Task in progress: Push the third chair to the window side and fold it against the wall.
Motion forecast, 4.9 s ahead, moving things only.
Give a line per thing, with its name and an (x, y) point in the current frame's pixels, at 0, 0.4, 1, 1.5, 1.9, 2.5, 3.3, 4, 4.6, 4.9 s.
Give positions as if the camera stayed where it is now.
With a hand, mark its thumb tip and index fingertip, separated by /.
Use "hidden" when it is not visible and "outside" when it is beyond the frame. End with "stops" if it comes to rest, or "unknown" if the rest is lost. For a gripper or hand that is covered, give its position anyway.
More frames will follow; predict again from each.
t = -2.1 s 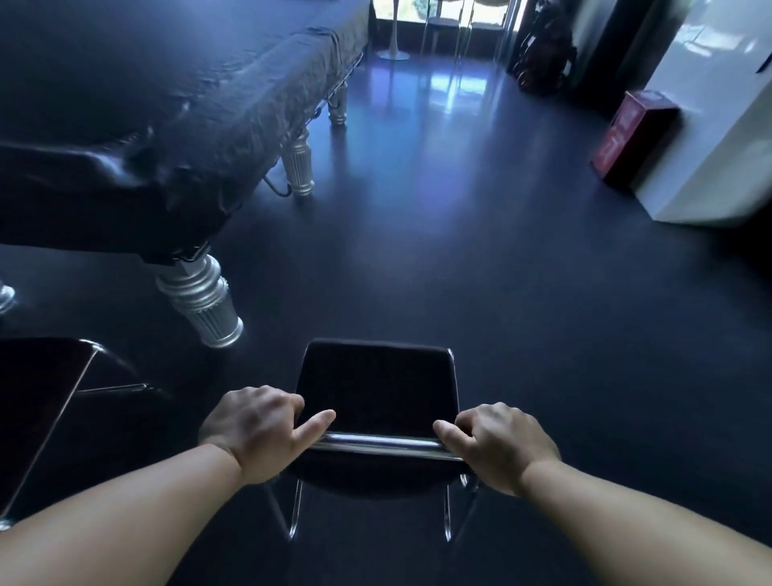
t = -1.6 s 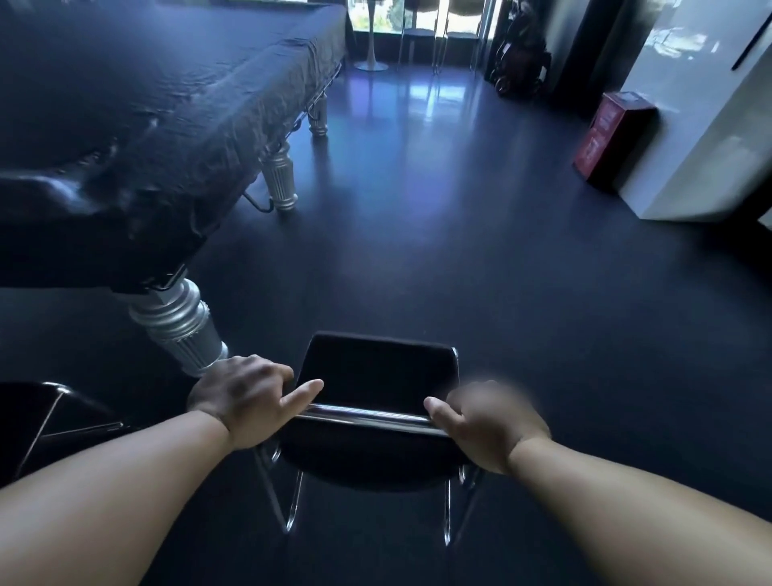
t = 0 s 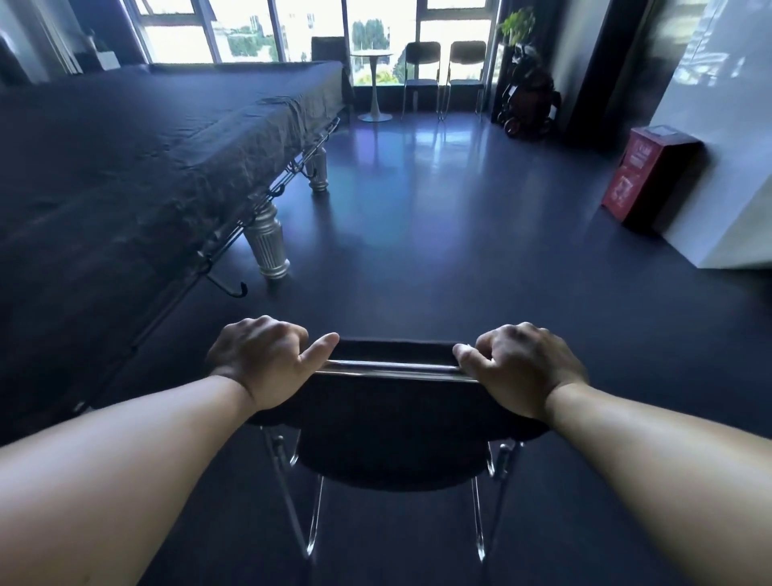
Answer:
black chair with chrome frame: (392, 423) (402, 350) (400, 251) (408, 213) (421, 179) (433, 156) (432, 125) (439, 109) (437, 104) (433, 98)
left hand: (333, 332)/(290, 363) (352, 276)/(313, 299) (371, 204)/(342, 220) (384, 171)/(360, 185) (397, 144)/(376, 161) (412, 125)/(394, 139) (421, 106)/(405, 115) (423, 91)/(409, 101) (423, 85)/(410, 96) (420, 82)/(408, 91)
right hand: (455, 341)/(493, 368) (454, 280)/(484, 305) (441, 207)/(465, 227) (443, 175)/(460, 191) (449, 150)/(464, 163) (454, 128)/(470, 139) (455, 104)/(467, 116) (452, 95)/(463, 102) (449, 87)/(458, 94) (445, 84)/(455, 89)

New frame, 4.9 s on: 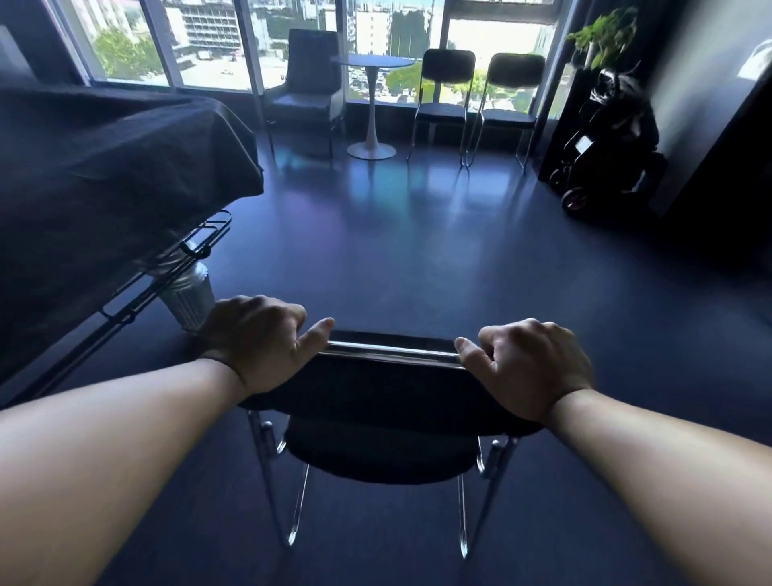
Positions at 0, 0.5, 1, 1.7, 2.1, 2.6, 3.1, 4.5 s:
black chair with chrome frame: (382, 414) (385, 288) (408, 225) (398, 181) (372, 154) (353, 137) (341, 119) (280, 99)
left hand: (327, 327)/(285, 333) (346, 229)/(312, 247) (372, 181)/(343, 199) (365, 147)/(342, 165) (345, 130)/(329, 142) (328, 113)/(314, 125) (314, 101)/(304, 111) (258, 77)/(248, 87)
right hand: (456, 338)/(500, 361) (437, 240)/(468, 258) (438, 184)/(454, 197) (416, 146)/(431, 156) (396, 124)/(406, 138) (369, 114)/(380, 124) (348, 97)/(358, 107) (290, 78)/(300, 86)

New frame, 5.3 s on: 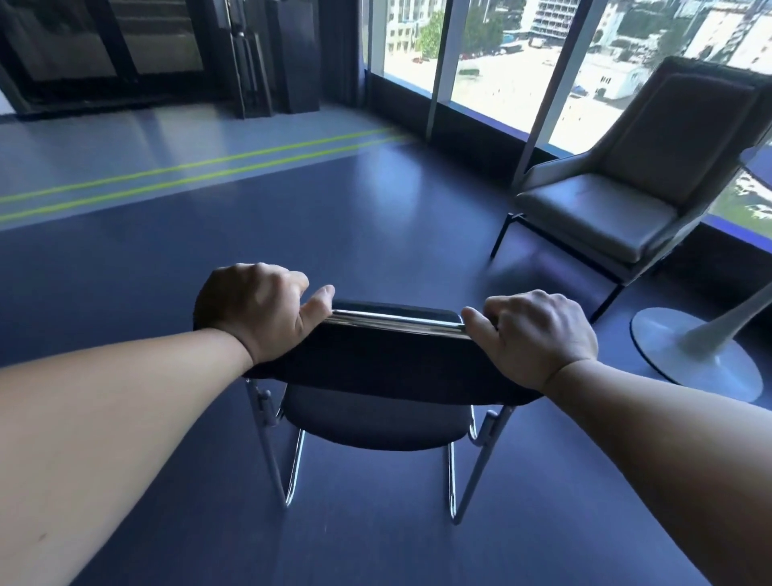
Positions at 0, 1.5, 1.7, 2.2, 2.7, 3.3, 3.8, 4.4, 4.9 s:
black chair with chrome frame: (380, 387) (391, 160) (401, 146) (421, 116) (421, 102) (422, 87) (447, 79) (470, 70) (480, 64)
left hand: (327, 288)/(278, 306) (382, 110)/(359, 121) (391, 100)/(370, 111) (404, 84)/(386, 92) (412, 68)/(396, 77) (422, 58)/(408, 64) (445, 55)/(432, 58) (464, 50)/(452, 57) (475, 49)/(464, 53)
right hand: (465, 309)/(499, 331) (446, 126)/(464, 146) (451, 112)/(468, 133) (455, 95)/(470, 108) (455, 82)/(467, 97) (459, 72)/(468, 86) (479, 66)/(488, 78) (493, 59)/(501, 72) (501, 57)/(507, 68)

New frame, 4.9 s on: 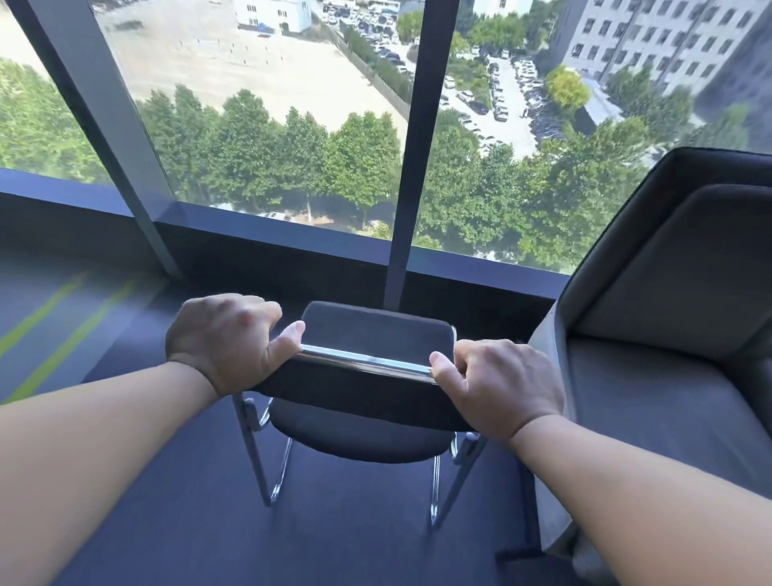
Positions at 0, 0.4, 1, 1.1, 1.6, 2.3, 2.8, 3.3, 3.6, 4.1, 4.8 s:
black chair with chrome frame: (367, 396) (347, 345) (368, 335) (369, 331) (320, 301) (283, 289) (299, 285) (314, 285) (342, 265) (408, 261) (442, 261)
left hand: (295, 321)/(252, 341) (296, 279)/(257, 296) (288, 291)/(238, 280) (299, 288)/(250, 278) (251, 240)/(224, 208) (266, 204)/(261, 213) (254, 279)/(256, 265) (255, 257)/(242, 248) (293, 218)/(273, 205) (362, 196)/(352, 178) (415, 187)/(412, 170)
right hand: (434, 351)/(470, 376) (420, 313)/(457, 342) (416, 363)/(425, 351) (423, 358)/(430, 350) (319, 369)/(338, 359) (217, 296)/(251, 300) (286, 229)/(250, 167) (289, 223)/(279, 198) (331, 206)/(332, 181) (412, 192)/(431, 177) (464, 194)/(482, 182)

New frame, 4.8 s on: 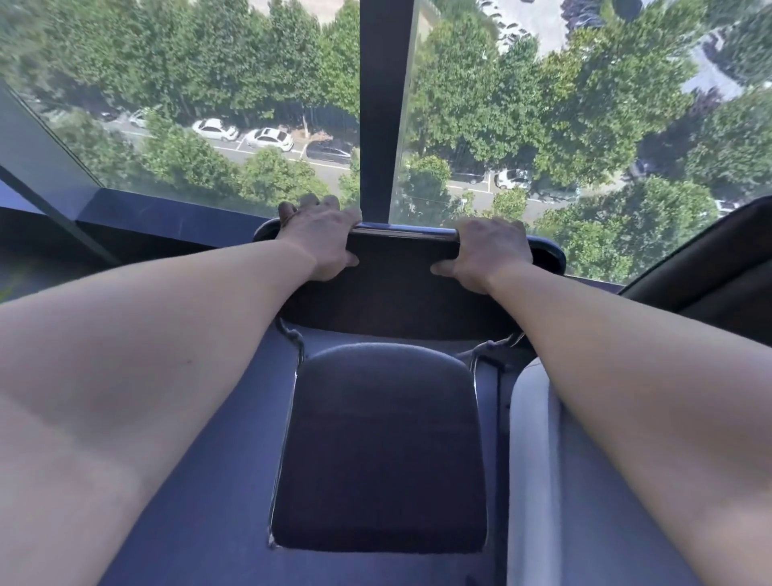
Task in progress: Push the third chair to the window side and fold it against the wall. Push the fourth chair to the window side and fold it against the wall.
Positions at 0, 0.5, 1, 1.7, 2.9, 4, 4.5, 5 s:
black chair with chrome frame: (388, 381) (386, 382) (387, 389) (456, 471) hidden hidden hidden hidden
left hand: (358, 256)/(354, 224) (364, 256)/(359, 232) (364, 258)/(358, 224) (496, 332)/(533, 231) unknown
right hand: (429, 263)/(459, 238) (435, 266)/(472, 247) (438, 271)/(475, 251) (595, 359)/(613, 268) unknown

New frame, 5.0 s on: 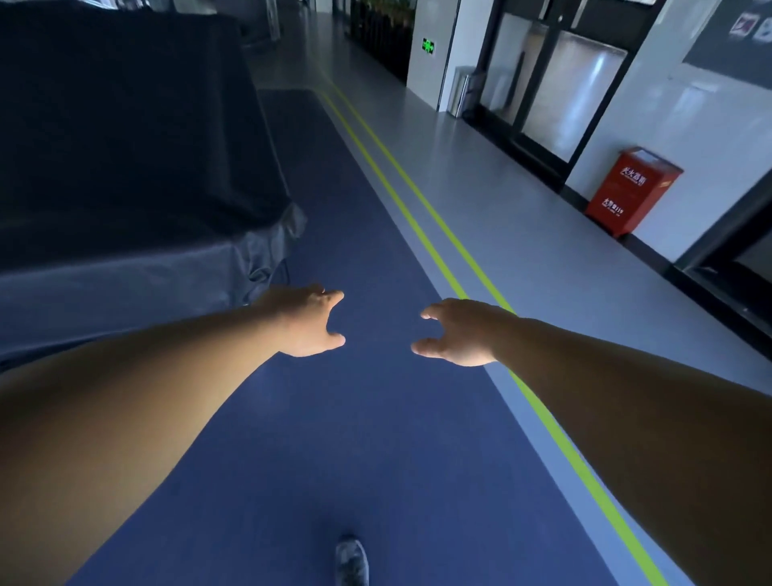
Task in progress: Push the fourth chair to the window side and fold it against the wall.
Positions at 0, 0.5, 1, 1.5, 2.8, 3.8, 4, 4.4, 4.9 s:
left hand: (345, 332)/(337, 293) (355, 176)/(349, 159) (354, 100)/(347, 89) (323, 67)/(318, 58) (274, 12)/(268, 6) (233, 6)/(225, 3) (221, 3)/(212, 1) (202, 6)/(191, 6) (181, 4)/(168, 3)
right hand: (410, 342)/(421, 306) (402, 177)/(409, 168) (389, 100)/(393, 99) (349, 60)/(352, 60) (294, 11)/(295, 12) (247, 1)/(245, 3) outside/(233, 1) (212, 2)/(208, 5) outside

